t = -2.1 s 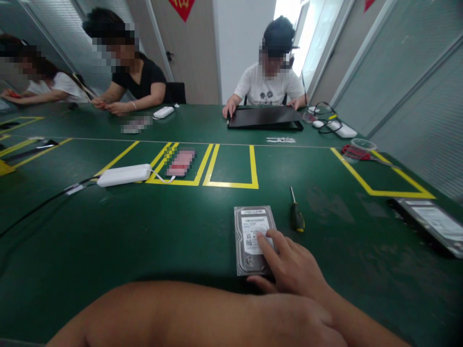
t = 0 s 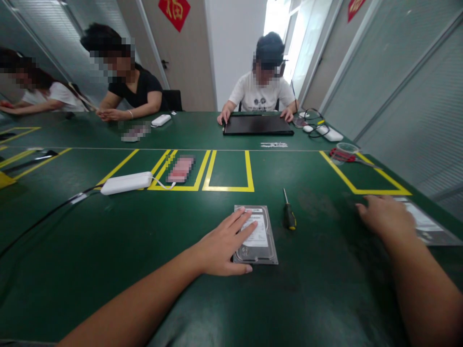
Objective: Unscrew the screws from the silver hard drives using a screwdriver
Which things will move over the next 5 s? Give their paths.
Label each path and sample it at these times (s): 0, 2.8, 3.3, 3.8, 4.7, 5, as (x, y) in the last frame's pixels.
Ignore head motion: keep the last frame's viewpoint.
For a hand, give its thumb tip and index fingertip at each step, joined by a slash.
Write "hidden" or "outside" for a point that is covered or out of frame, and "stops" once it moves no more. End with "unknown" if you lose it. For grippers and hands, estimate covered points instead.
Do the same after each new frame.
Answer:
right hand: (357, 203)/(364, 205) (380, 206)/(383, 212) (380, 205)/(382, 213) (378, 200)/(380, 209) (245, 215)/(246, 222) (245, 217)/(248, 223)

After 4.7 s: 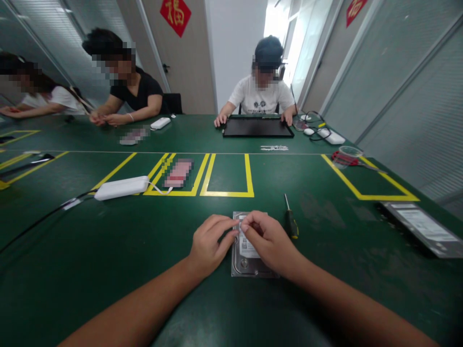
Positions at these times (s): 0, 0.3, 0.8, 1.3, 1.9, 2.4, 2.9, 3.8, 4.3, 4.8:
left hand: (235, 231)/(239, 223) (241, 234)/(243, 230) (240, 231)/(243, 229) (233, 222)/(234, 223) (231, 210)/(232, 213) (233, 212)/(234, 214) (235, 213)/(235, 215) (234, 213)/(235, 213) (234, 221)/(239, 221) (244, 260)/(259, 245)
right hand: (242, 226)/(244, 233) (243, 228)/(246, 235) (248, 228)/(245, 235) (241, 260)/(233, 236) (231, 276)/(229, 241) (229, 278)/(228, 242) (230, 277)/(228, 242) (230, 278)/(227, 244) (231, 280)/(228, 244) (271, 237)/(268, 242)

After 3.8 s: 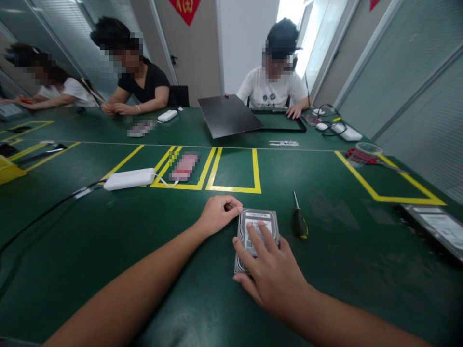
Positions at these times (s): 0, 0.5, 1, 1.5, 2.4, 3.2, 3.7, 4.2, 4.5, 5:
black and yellow screwdriver: (300, 218) (300, 218) (300, 218) (301, 214) (294, 183) (254, 180) (251, 183) (251, 183) (249, 185) (246, 187)
left hand: (241, 208)/(242, 209) (241, 218)/(247, 217) (251, 259)/(268, 244) (260, 291)/(281, 252) (263, 291)/(281, 253) (264, 290)/(280, 252) (264, 289)/(280, 250) (263, 289)/(280, 251) (263, 289)/(280, 251) (263, 287)/(280, 257)
right hand: (236, 275)/(234, 240) (237, 277)/(235, 240) (280, 236)/(277, 241) (296, 221)/(299, 216) (301, 177)/(308, 168) (254, 169)/(256, 167) (249, 174)/(252, 172) (249, 175)/(252, 172) (249, 176)/(248, 168) (246, 176)/(243, 166)

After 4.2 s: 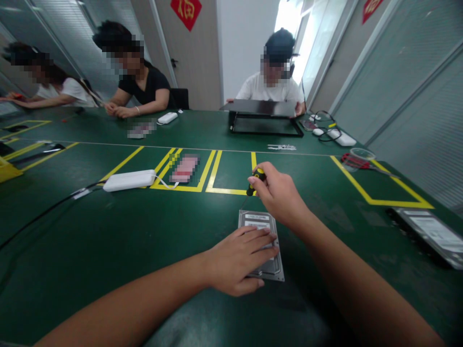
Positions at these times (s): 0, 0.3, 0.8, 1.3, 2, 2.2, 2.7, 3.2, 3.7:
black and yellow screwdriver: (252, 186) (251, 188) (248, 189) (246, 190) stops
left hand: (263, 288)/(279, 251) (264, 289)/(279, 252) (263, 287)/(280, 257) (262, 287)/(280, 263) stops
right hand: (251, 178)/(253, 175) (250, 179)/(249, 171) (248, 179)/(245, 169) (247, 180)/(248, 176) (250, 181)/(247, 180) (247, 182)/(249, 181) (250, 182)/(248, 178) stops

